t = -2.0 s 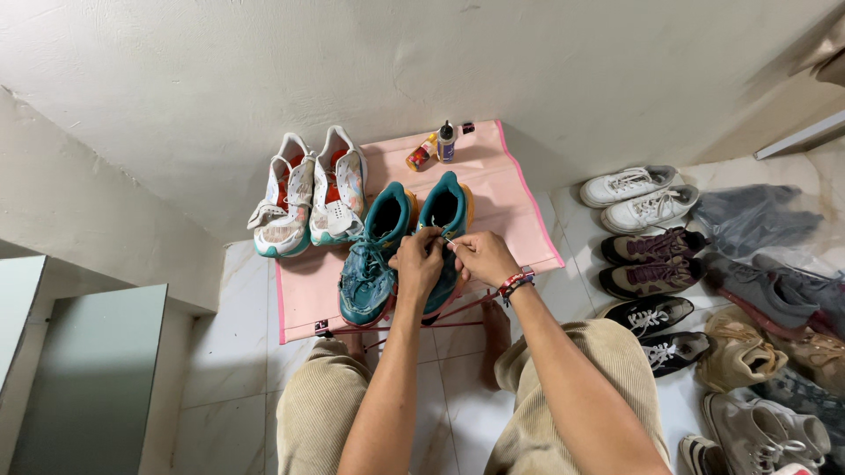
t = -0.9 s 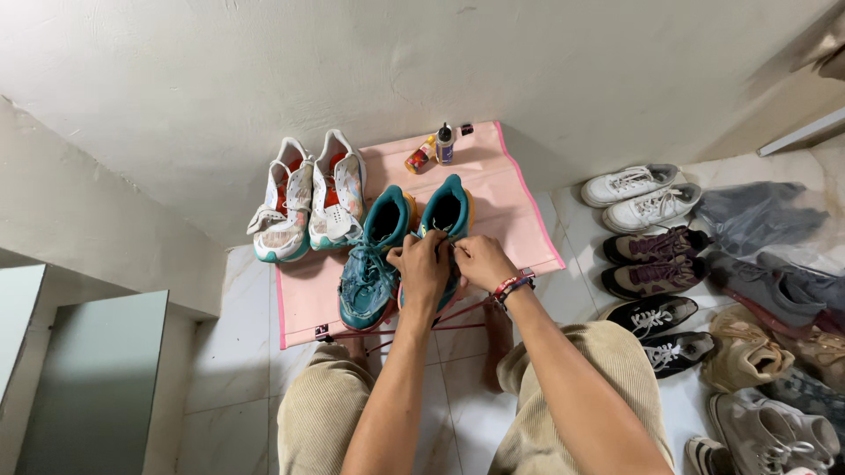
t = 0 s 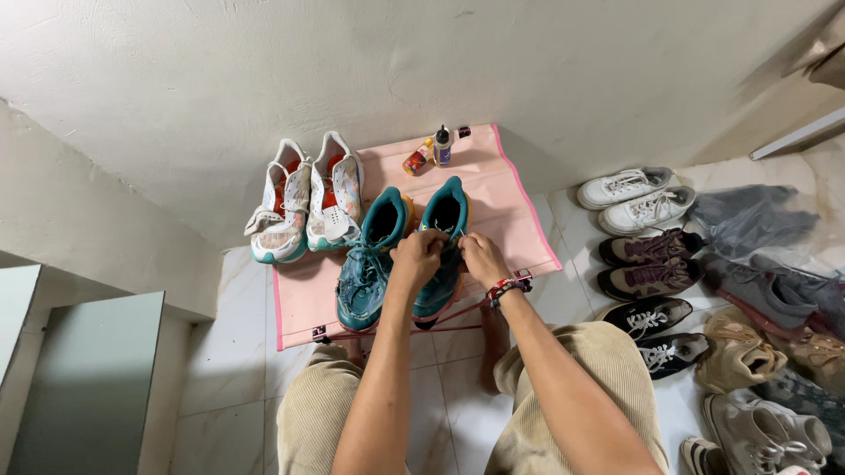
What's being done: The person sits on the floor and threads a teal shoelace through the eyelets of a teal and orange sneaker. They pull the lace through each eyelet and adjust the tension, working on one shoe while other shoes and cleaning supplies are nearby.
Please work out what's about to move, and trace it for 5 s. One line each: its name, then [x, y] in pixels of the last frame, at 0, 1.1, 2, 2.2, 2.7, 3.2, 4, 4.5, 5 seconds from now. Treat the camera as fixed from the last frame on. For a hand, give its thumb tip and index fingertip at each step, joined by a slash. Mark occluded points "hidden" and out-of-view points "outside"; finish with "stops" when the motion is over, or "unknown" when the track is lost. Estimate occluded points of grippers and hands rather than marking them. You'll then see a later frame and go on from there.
teal and orange sneaker: [441, 248] [441, 247] [455, 249] [456, 247] [462, 245] [463, 246] [462, 245] [457, 248] [454, 248]
teal shoelace: [450, 247] [452, 234] [428, 241] [423, 241] [444, 242] [446, 230] [459, 243] [450, 243] [439, 249]
left hand: [439, 242]/[448, 237] [443, 233]/[441, 239] [389, 247]/[399, 250] [381, 245]/[385, 247] [410, 247]/[419, 244] [441, 231]/[453, 212] [438, 234]/[437, 224] [412, 212]/[414, 191] [399, 217]/[417, 200]
right hand: [464, 239]/[454, 246] [460, 235]/[472, 240] [479, 235]/[487, 231] [480, 233]/[489, 228] [476, 224]/[487, 219] [457, 243]/[466, 228] [472, 224]/[499, 225] [466, 231]/[488, 231] [485, 201]/[487, 230]

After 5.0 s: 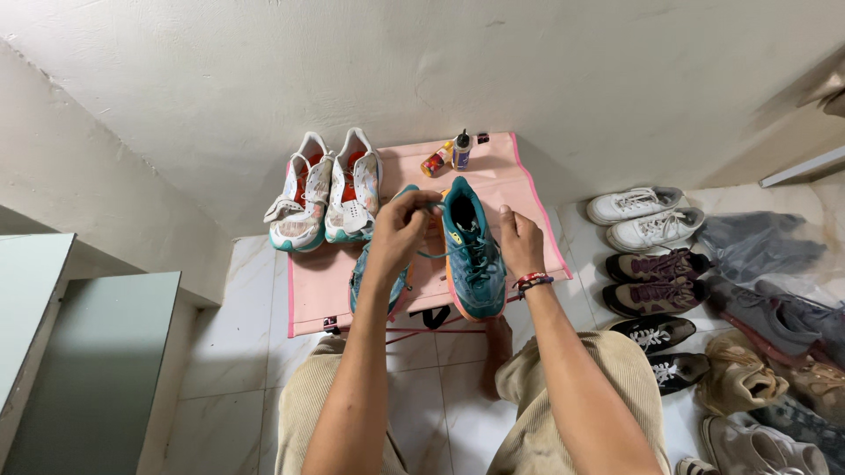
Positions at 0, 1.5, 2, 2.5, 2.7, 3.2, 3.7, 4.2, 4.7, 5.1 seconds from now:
left hand: [424, 214]/[443, 198] [452, 251]/[459, 246] [450, 247]/[451, 247] [458, 247]/[454, 230] [455, 246]/[462, 231] [455, 241]/[461, 231] [456, 237]/[461, 229] [456, 240]/[462, 232] stops
right hand: [506, 206]/[505, 235] [460, 241]/[469, 245] [467, 245]/[466, 238] [467, 244]/[466, 236] [467, 243]/[464, 236] [492, 240]/[480, 237] [469, 256]/[470, 259] stops

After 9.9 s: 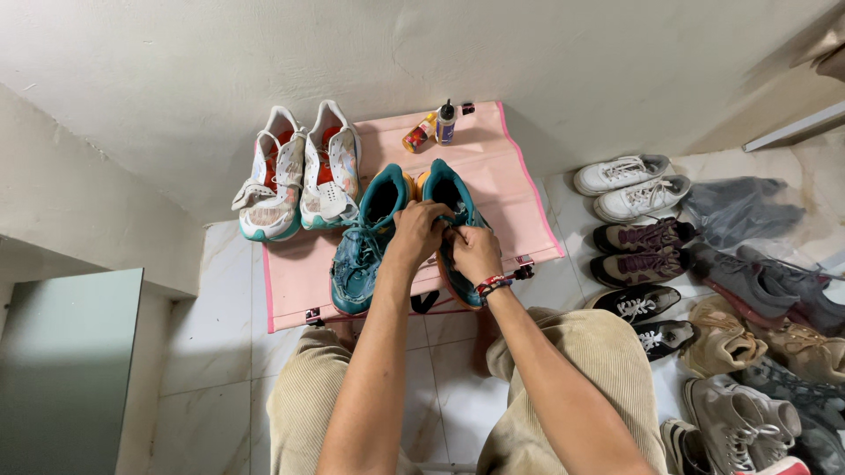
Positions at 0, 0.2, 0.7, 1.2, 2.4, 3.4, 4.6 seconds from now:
left hand: [446, 223]/[452, 220] [445, 225]/[451, 224] [446, 223]/[452, 222] [444, 226]/[447, 217] [437, 228]/[439, 222] [430, 231]/[435, 223] [449, 219]/[449, 218]
right hand: [455, 235]/[448, 248] [456, 239]/[451, 252] [458, 235]/[456, 244] [462, 246]/[456, 252] [448, 222]/[447, 220] [441, 229]/[443, 226] [453, 237]/[450, 249]

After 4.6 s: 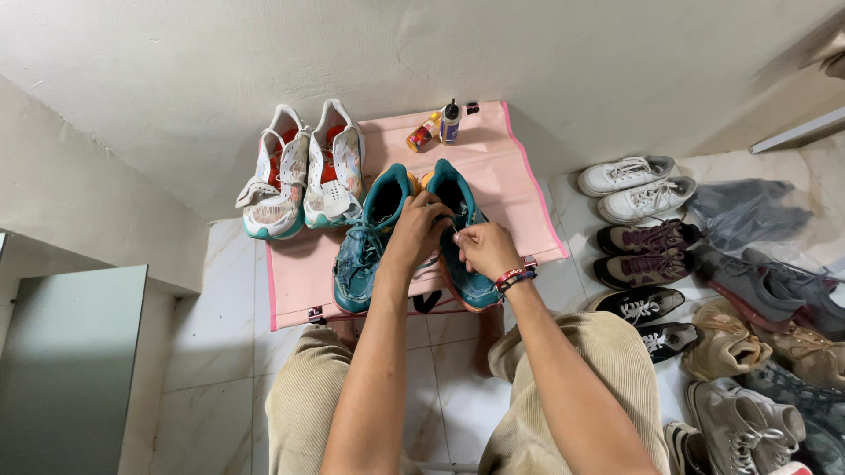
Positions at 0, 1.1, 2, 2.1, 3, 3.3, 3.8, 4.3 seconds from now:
teal shoelace: [456, 231] [452, 231] [449, 225] [448, 226] [515, 247] [467, 235] [466, 228] [472, 229]
right hand: [456, 238]/[453, 250] [457, 237]/[452, 244] [453, 227]/[448, 220] [452, 227]/[449, 222] [519, 178]/[519, 183] [466, 249]/[476, 243] [473, 226]/[470, 237] [479, 224]/[484, 238]

